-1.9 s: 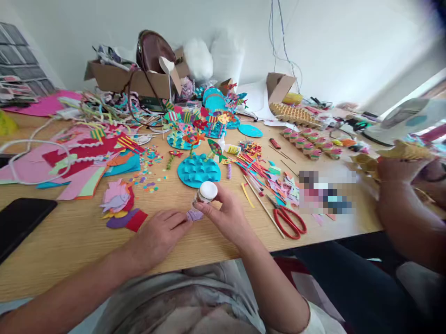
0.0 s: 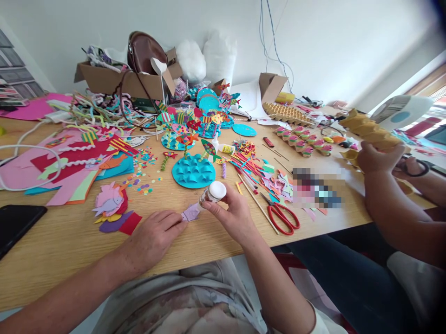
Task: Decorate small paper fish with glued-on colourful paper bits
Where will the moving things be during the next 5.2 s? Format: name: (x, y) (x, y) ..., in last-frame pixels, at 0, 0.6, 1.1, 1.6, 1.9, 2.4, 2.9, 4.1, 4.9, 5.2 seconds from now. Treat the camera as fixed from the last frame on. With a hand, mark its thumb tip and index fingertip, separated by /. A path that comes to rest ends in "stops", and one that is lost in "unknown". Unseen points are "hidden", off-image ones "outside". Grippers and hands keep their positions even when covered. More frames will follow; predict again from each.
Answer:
white glue bottle: (213, 194) (216, 193) (209, 189) (204, 191) (207, 191) (207, 193) (207, 189) (206, 189) (205, 197) (210, 193)
right hand: (202, 203)/(206, 198) (204, 201)/(208, 196) (198, 197)/(201, 193) (194, 199)/(198, 193) (196, 198)/(200, 193) (197, 203)/(201, 199) (198, 197)/(200, 193) (196, 198)/(201, 194) (196, 208)/(201, 203) (199, 203)/(205, 197)

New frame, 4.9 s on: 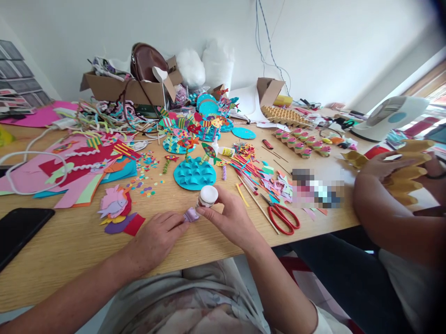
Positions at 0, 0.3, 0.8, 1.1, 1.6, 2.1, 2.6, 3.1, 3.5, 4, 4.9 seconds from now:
white glue bottle: (206, 198) (210, 195) (201, 202) (199, 200) (193, 195) (201, 193) (204, 191) (209, 186) hidden (204, 205) (239, 113)
left hand: (181, 230)/(190, 226) (181, 230)/(189, 227) (183, 230)/(189, 226) (182, 231)/(189, 225) (182, 230)/(189, 225) (180, 230)/(189, 226) (181, 229)/(190, 226) (181, 229)/(189, 226) (179, 228)/(190, 226) (204, 224)/(203, 200) (179, 175)/(186, 176)
right hand: (198, 208)/(203, 204) (201, 204)/(206, 198) (193, 213)/(198, 208) (192, 209)/(197, 206) (186, 204)/(192, 201) (196, 202)/(200, 197) (199, 200)/(202, 194) (211, 194)/(213, 189) (232, 180)/(231, 178) (221, 194)/(221, 191) (241, 152)/(242, 147)

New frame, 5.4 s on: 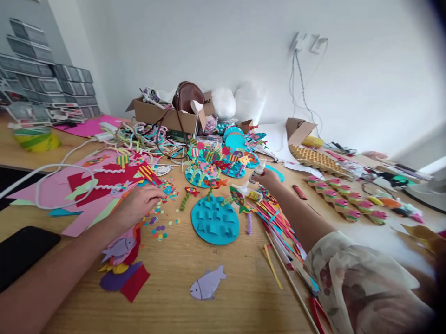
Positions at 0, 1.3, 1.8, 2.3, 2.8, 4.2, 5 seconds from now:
left hand: (160, 199)/(165, 200) (152, 184)/(156, 186) (170, 183)/(170, 179) (169, 182)/(168, 179) (164, 184)/(167, 184) (165, 186)/(166, 181) (166, 185)/(165, 180)
right hand: (251, 179)/(254, 177) (263, 184)/(264, 183) (271, 279)/(260, 274) (270, 294)/(260, 291) (264, 305)/(256, 309) (264, 315)/(251, 318) (262, 317)/(251, 323)

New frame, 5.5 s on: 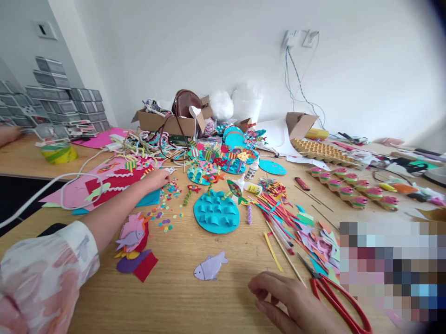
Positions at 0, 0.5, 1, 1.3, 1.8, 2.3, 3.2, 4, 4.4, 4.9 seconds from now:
tiny yellow paper bit: hidden hidden hidden (184, 201) (187, 207) (190, 214) (196, 222) (195, 225) (203, 232) (207, 256)
left hand: (171, 182)/(171, 178) (170, 184)/(169, 186) (180, 194)/(180, 195) (184, 201)/(185, 201) (186, 205)/(186, 206) (190, 213)/(190, 213) (190, 220)/(191, 221) (188, 223)/(191, 225) (182, 236)/(185, 241) (189, 259)/(196, 268)
right hand: (262, 298)/(251, 304) (244, 291)/(234, 294) (200, 215)/(197, 216) (187, 208)/(185, 209) (188, 208)/(187, 211) (192, 216)/(191, 220) (198, 220)/(196, 223) (199, 224)/(198, 229) (207, 234)/(206, 238) (213, 260)/(210, 267)

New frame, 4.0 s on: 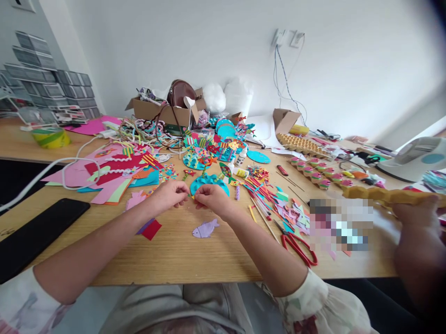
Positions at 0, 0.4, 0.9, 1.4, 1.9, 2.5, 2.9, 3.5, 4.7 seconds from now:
tiny yellow paper bit: (193, 198) (200, 203) (204, 222) (200, 227) hidden hidden hidden hidden hidden
tiny green paper bit: hidden (185, 216) (185, 216) (185, 216) hidden hidden hidden (185, 215) (194, 205)
left hand: (187, 196)/(189, 198) (181, 208)/(184, 212) (189, 223)/(195, 230) (188, 233)/(197, 239) (194, 223)/(197, 223) (192, 213)/(189, 218) (174, 210)/(175, 215) (171, 207)/(174, 211) (194, 208)/(193, 207)
right hand: (196, 197)/(196, 201) (203, 204)/(203, 207) (208, 224)/(205, 229) (206, 227)/(203, 232) (204, 223)/(201, 229) (205, 216)/(201, 219) (190, 212)/(185, 213) (189, 216)/(186, 215) (192, 204)/(195, 207)

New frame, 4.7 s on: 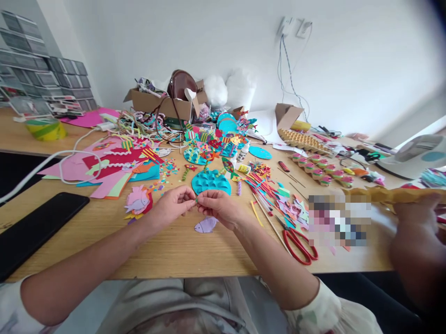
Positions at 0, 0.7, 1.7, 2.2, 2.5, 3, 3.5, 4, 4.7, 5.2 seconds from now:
tiny green paper bit: (197, 200) (203, 200) (205, 203) (205, 204) (205, 203) (205, 204) (207, 210) (202, 222) hidden hidden
left hand: (196, 203)/(195, 202) (201, 203)/(202, 203) (203, 204)/(202, 205) (206, 207)/(202, 208) (208, 209)/(203, 209) (208, 209)/(202, 210) (194, 215)/(195, 219) (193, 230)/(202, 235) stops
right hand: (195, 199)/(198, 202) (202, 201)/(203, 204) (205, 204)/(204, 205) (209, 206)/(207, 207) (209, 207)/(206, 210) (207, 208)/(205, 211) (210, 211)/(206, 213) (207, 223)/(204, 225) stops

